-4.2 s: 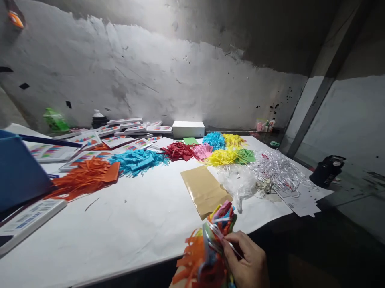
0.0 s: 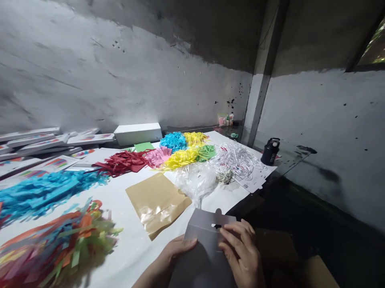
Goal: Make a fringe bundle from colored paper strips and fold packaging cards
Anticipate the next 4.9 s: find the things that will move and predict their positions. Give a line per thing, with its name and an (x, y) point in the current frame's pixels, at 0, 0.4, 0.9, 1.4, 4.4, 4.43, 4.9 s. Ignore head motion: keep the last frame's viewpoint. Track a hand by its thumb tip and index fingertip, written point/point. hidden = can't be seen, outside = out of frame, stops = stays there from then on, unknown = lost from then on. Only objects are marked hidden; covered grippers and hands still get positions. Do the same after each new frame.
white packaging card with hang tab: (203, 254) (209, 259) (217, 256) (193, 257) (150, 283) (150, 281) (138, 282)
left hand: (199, 238)/(208, 239) (206, 239)/(213, 243) (205, 232)/(211, 228) (169, 260)/(179, 246) outside/(139, 276) outside/(134, 268) outside/(127, 285)
right hand: (226, 241)/(220, 232) (230, 247)/(224, 249) (268, 274)/(267, 253) (205, 277)/(207, 253) outside (142, 286)/outside (163, 256)/(158, 235)

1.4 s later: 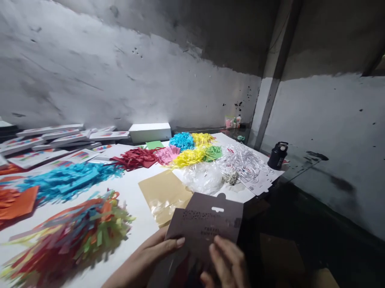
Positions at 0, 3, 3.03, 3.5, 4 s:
white packaging card with hang tab: (202, 244) (162, 264) (162, 262) (151, 262) (152, 264)
left hand: (180, 243)/(189, 234) outside/(151, 258) (142, 283)/(147, 251) (134, 269)/(141, 266) (128, 266)/(139, 263)
right hand: (212, 263)/(214, 242) (156, 268)/(156, 279) (156, 265)/(153, 280) (174, 242)/(170, 223) (180, 247)/(174, 236)

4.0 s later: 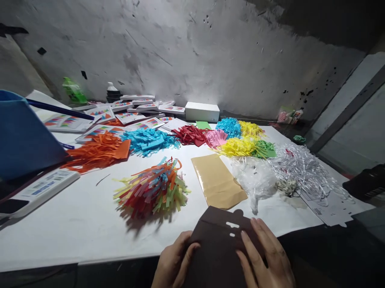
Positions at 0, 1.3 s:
white packaging card with hang tab: (218, 252) (236, 258)
left hand: (197, 242)/(202, 239) (224, 277)/(220, 230)
right hand: (244, 248)/(242, 235) (236, 282)/outside

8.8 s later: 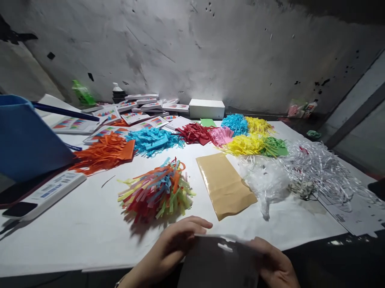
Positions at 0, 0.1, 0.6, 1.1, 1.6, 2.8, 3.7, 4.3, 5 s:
white packaging card with hang tab: (220, 266) (219, 269) (221, 269) (213, 277) (214, 281) outside stops
left hand: (195, 243)/(206, 238) (193, 246)/(203, 257) (201, 242)/(204, 216) (208, 241)/(215, 238) (208, 233)/(217, 246) (212, 216)/(215, 235) (213, 217)/(212, 237) stops

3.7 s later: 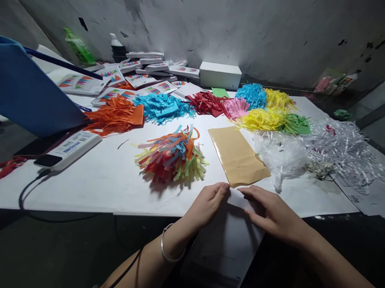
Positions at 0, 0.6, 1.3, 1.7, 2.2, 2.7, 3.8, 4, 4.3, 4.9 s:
white packaging card with hang tab: (226, 242) (227, 241) (227, 241) (226, 242) (228, 244) (230, 247) (175, 214) (178, 221) (206, 228) (213, 230)
glossy tan sheet: (238, 155) (238, 155) (238, 155) (238, 155) (238, 155) (238, 155) (237, 155) (236, 180) (234, 191) (239, 192)
left hand: (230, 183)/(227, 200) (231, 182)/(227, 198) (232, 184)/(226, 199) (234, 186)/(230, 202) (238, 193)/(236, 204) (234, 198)/(230, 215) (175, 174)/(180, 173) (178, 193)/(183, 194) (208, 214)/(220, 206) (212, 210)/(217, 214)
right hand: (247, 210)/(235, 193) (246, 207)/(237, 196) (249, 203)/(239, 198) (252, 205)/(249, 206) (248, 210)/(253, 213) (259, 215)/(270, 236) (246, 190)/(243, 178) (242, 205)/(238, 200) (247, 217)/(245, 212) (267, 210)/(265, 204)

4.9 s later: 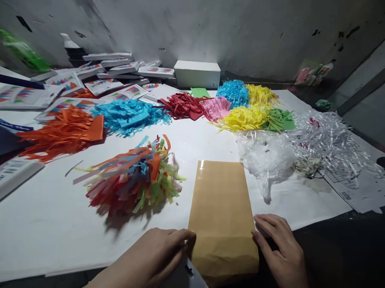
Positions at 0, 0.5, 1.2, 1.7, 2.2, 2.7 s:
white packaging card with hang tab: (186, 277) (188, 280) (188, 281) (189, 283) stops
glossy tan sheet: (221, 214) (220, 217) (217, 221) (216, 222) (216, 224) (218, 228)
left hand: (187, 247)/(195, 248) (188, 245)/(196, 246) (187, 249)/(193, 257) stops
right hand: (256, 231)/(253, 225) (243, 230)/(241, 219) (244, 237)/(237, 234) (243, 241)/(233, 239) (244, 253)/(232, 248) (264, 264)/(259, 265)

